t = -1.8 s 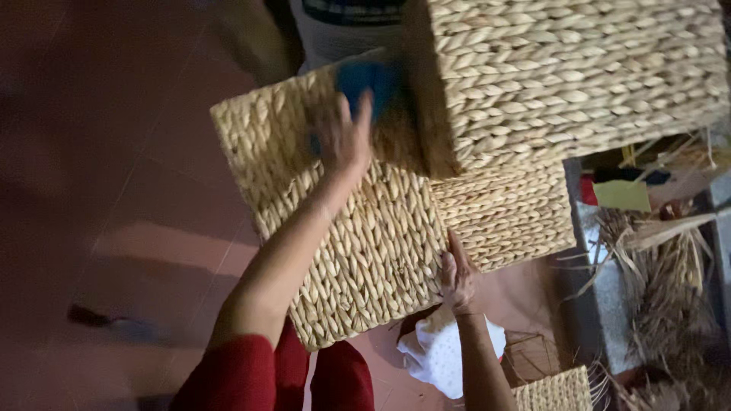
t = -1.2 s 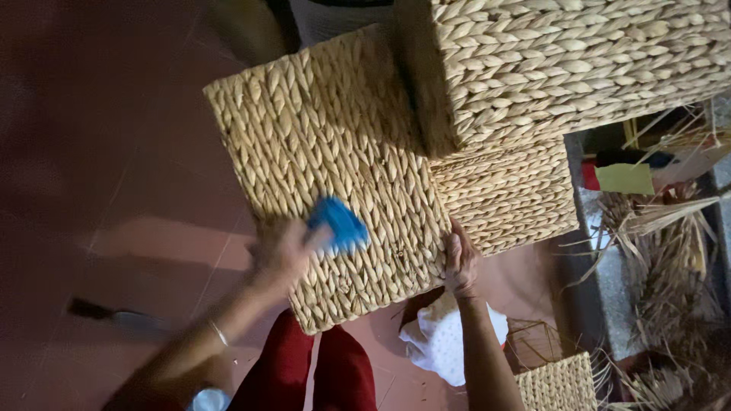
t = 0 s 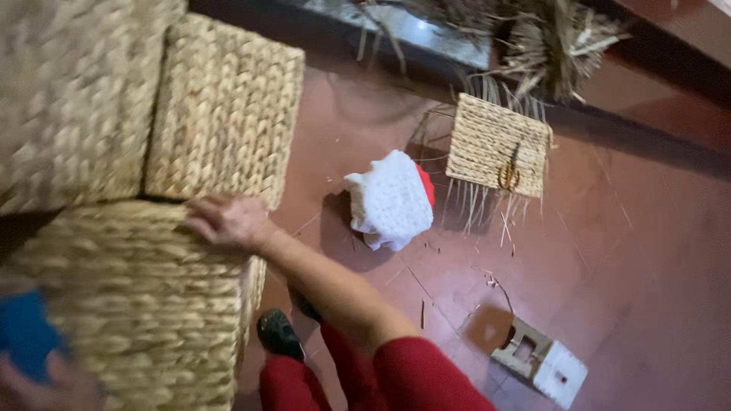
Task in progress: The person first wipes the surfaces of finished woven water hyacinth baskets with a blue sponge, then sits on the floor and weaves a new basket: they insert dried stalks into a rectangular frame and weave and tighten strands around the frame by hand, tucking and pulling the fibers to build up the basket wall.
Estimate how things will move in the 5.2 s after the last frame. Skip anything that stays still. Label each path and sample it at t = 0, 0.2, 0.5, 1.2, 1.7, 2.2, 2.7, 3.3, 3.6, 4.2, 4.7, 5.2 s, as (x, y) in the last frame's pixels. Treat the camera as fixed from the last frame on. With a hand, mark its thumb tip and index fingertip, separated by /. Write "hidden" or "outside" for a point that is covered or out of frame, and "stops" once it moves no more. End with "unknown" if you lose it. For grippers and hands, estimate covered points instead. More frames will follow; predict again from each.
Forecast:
blue sponge cloth: (59, 337) (46, 345) (200, 314) (329, 337) (390, 348) (369, 296) (357, 219) (353, 221) (347, 253) (441, 278) (623, 291) (648, 263)
red stool with white cloth cover: (392, 200) (392, 200) (392, 200) (392, 200) (392, 200) (392, 200) (392, 200) (383, 214) (386, 248) (440, 280) (577, 263) (609, 223)
right hand: (173, 225)/(175, 196) (199, 220)/(199, 183) (334, 304)/(335, 291) (412, 352)/(410, 344) (469, 332)/(468, 327) (432, 265)/(438, 251) (414, 205)/(432, 183) (410, 207)/(425, 185) (427, 246)/(438, 217) (483, 307)/(483, 293) (607, 311)/(596, 300) (634, 261)/(621, 256)

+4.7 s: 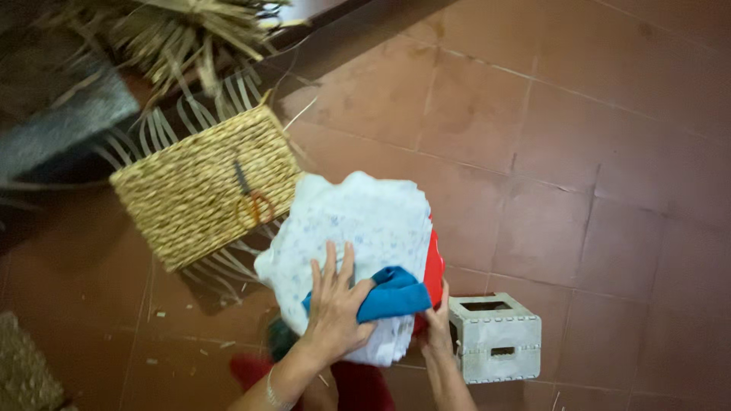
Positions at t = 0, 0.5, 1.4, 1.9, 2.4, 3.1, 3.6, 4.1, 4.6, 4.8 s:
blue sponge cloth: (383, 296) (452, 193) (380, 143) (379, 146) (388, 139) (362, 144) (320, 99) outside outside outside
red stool with white cloth cover: (356, 260) (405, 152) (395, 63) (394, 72) (388, 57) (387, 49) (365, 37) (365, 37) hidden hidden
orange-handled scissors: (249, 198) (249, 198) (249, 198) (249, 198) (249, 198) (249, 198) (249, 198) (249, 198) (249, 198) (212, 197)
left hand: (369, 318)/(369, 287) (436, 208)/(441, 182) (391, 132)/(373, 125) (387, 133)/(373, 138) (395, 127)/(383, 133) (362, 127)/(352, 138) (308, 113)/(312, 117) (297, 151)/(295, 156) (282, 185)/(279, 184) (297, 195)/(296, 191)
right hand: (419, 304)/(431, 271) (451, 186)/(458, 172) (427, 42)/(429, 32) (418, 47)/(431, 37) (396, 64)/(408, 56) (410, 73)/(412, 46) (326, 90)/(316, 82) outside (235, 156)/(212, 170) (228, 165)/(209, 184)

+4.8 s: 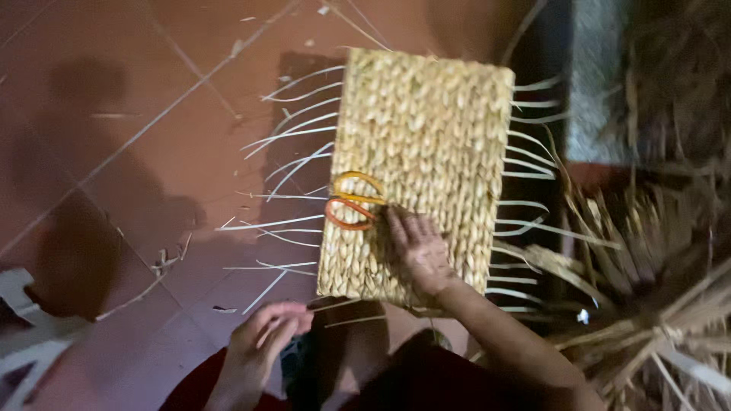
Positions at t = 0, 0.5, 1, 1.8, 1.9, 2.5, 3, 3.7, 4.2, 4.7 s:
partly woven basket on yellow frame: (416, 180) (416, 180) (416, 180) (416, 180) (416, 180) (411, 169) (355, 171) (330, 177) (317, 184) (280, 170)
orange-handled scissors: (371, 203) (412, 217) (691, 408) outside outside outside outside hidden hidden hidden
left hand: (291, 315)/(302, 311) (286, 328)/(295, 316) (280, 298)/(284, 285) (333, 279)/(335, 265) (354, 285)/(356, 272) (366, 299)/(364, 283) (367, 292)/(354, 251) (303, 286)/(282, 246) (289, 268)/(278, 232) (237, 272)/(224, 235)
right hand: (403, 239)/(395, 206) (431, 240)/(427, 228) (669, 389)/(653, 392) outside outside (452, 275)/(474, 258) (380, 292)/(394, 276) (360, 306)/(356, 294) (467, 274)/(465, 265) (441, 267)/(446, 248)

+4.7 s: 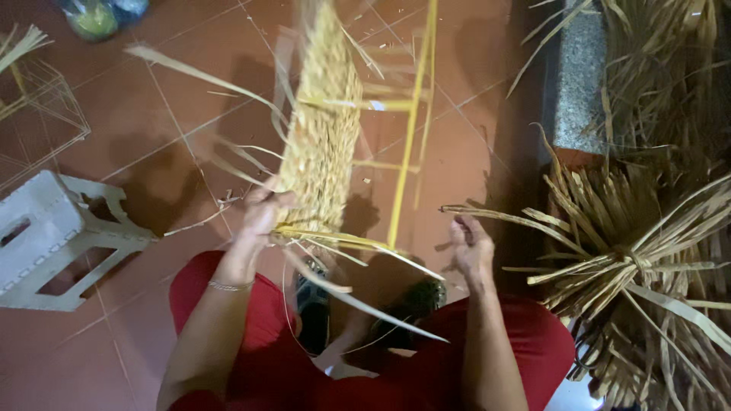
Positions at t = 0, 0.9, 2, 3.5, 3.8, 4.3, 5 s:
partly woven basket on yellow frame: (337, 131) (363, 91) (358, 111) (375, 141) (394, 143) (410, 160) (408, 134)
left hand: (295, 190)/(290, 165) (277, 176)/(302, 161) (281, 186)/(294, 172) (380, 169)/(356, 158) (410, 201)/(385, 172) (289, 136)/(267, 136) (278, 174)/(292, 159)
right hand: (450, 211)/(456, 202) (513, 220)/(499, 221) (519, 215)/(509, 214) (409, 253)/(431, 229) (431, 214)/(441, 198) (550, 155)/(549, 155) (550, 151)/(548, 136)

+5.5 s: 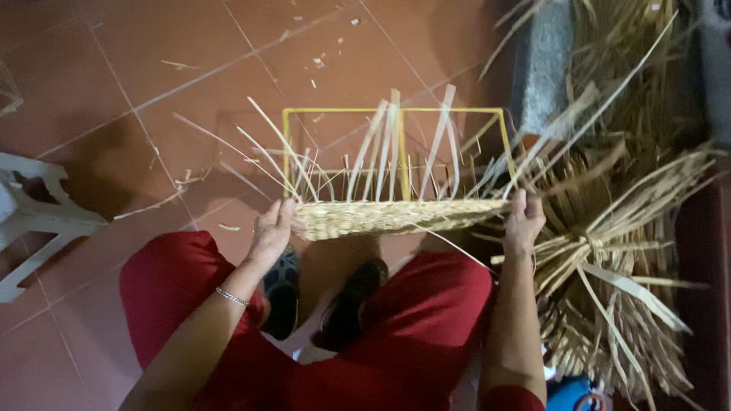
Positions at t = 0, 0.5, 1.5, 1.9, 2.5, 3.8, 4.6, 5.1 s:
partly woven basket on yellow frame: (400, 188) (397, 190) (404, 185) (403, 188) (397, 188) (388, 205) (379, 204) (378, 201)
tied bunch of dried stalks: (588, 243) (588, 243) (588, 243) (588, 243) (588, 243) (588, 243) (590, 265) (635, 297)
left hand: (294, 196)/(300, 199) (291, 205)/(295, 203) (306, 197)/(309, 202) (293, 213)/(300, 213) (297, 236)/(278, 215) (345, 203)/(328, 188) (315, 246)/(295, 206) (309, 247)/(295, 209)
right hand: (521, 173)/(519, 168) (517, 182)/(523, 174) (348, 231)/(330, 202) (346, 238)/(327, 207) (338, 240)/(320, 217) (351, 255)/(355, 232) (577, 255)/(602, 267) (604, 297)/(647, 288)

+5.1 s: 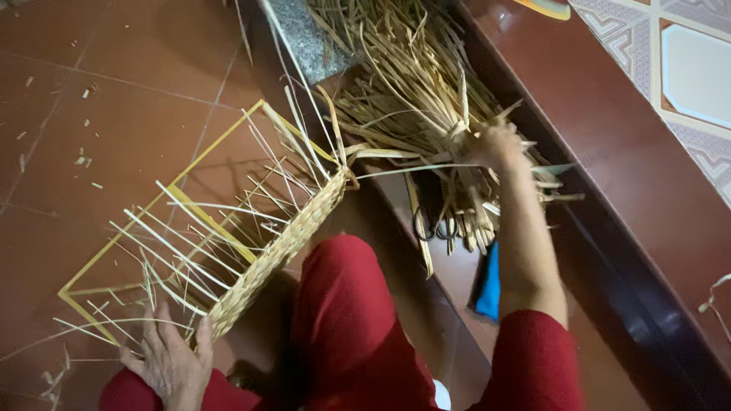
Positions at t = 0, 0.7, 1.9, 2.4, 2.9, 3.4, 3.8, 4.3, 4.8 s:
partly woven basket on yellow frame: (234, 228) (238, 235) hidden (240, 236) (237, 237) (237, 234) (216, 234) (204, 235) (190, 237)
tied bunch of dried stalks: (468, 135) (408, 157) (634, 122) (611, 134) (611, 134) (611, 134) (611, 134) hidden hidden
black scissors: (433, 215) (433, 215) (433, 215) (433, 215) (434, 211) (458, 184) stops
single dried stalk: (418, 223) (418, 223) (418, 223) (418, 223) (418, 223) (415, 209) (308, 260) (247, 300) (43, 381)
right hand: (454, 152)/(475, 120) (399, 198)/(434, 140) (614, 154)/(648, 117) (507, 174)/(511, 181) (430, 229)/(432, 222) (438, 243)/(433, 230) (339, 287)/(331, 281) (245, 322)/(234, 306) (234, 272)/(229, 270)

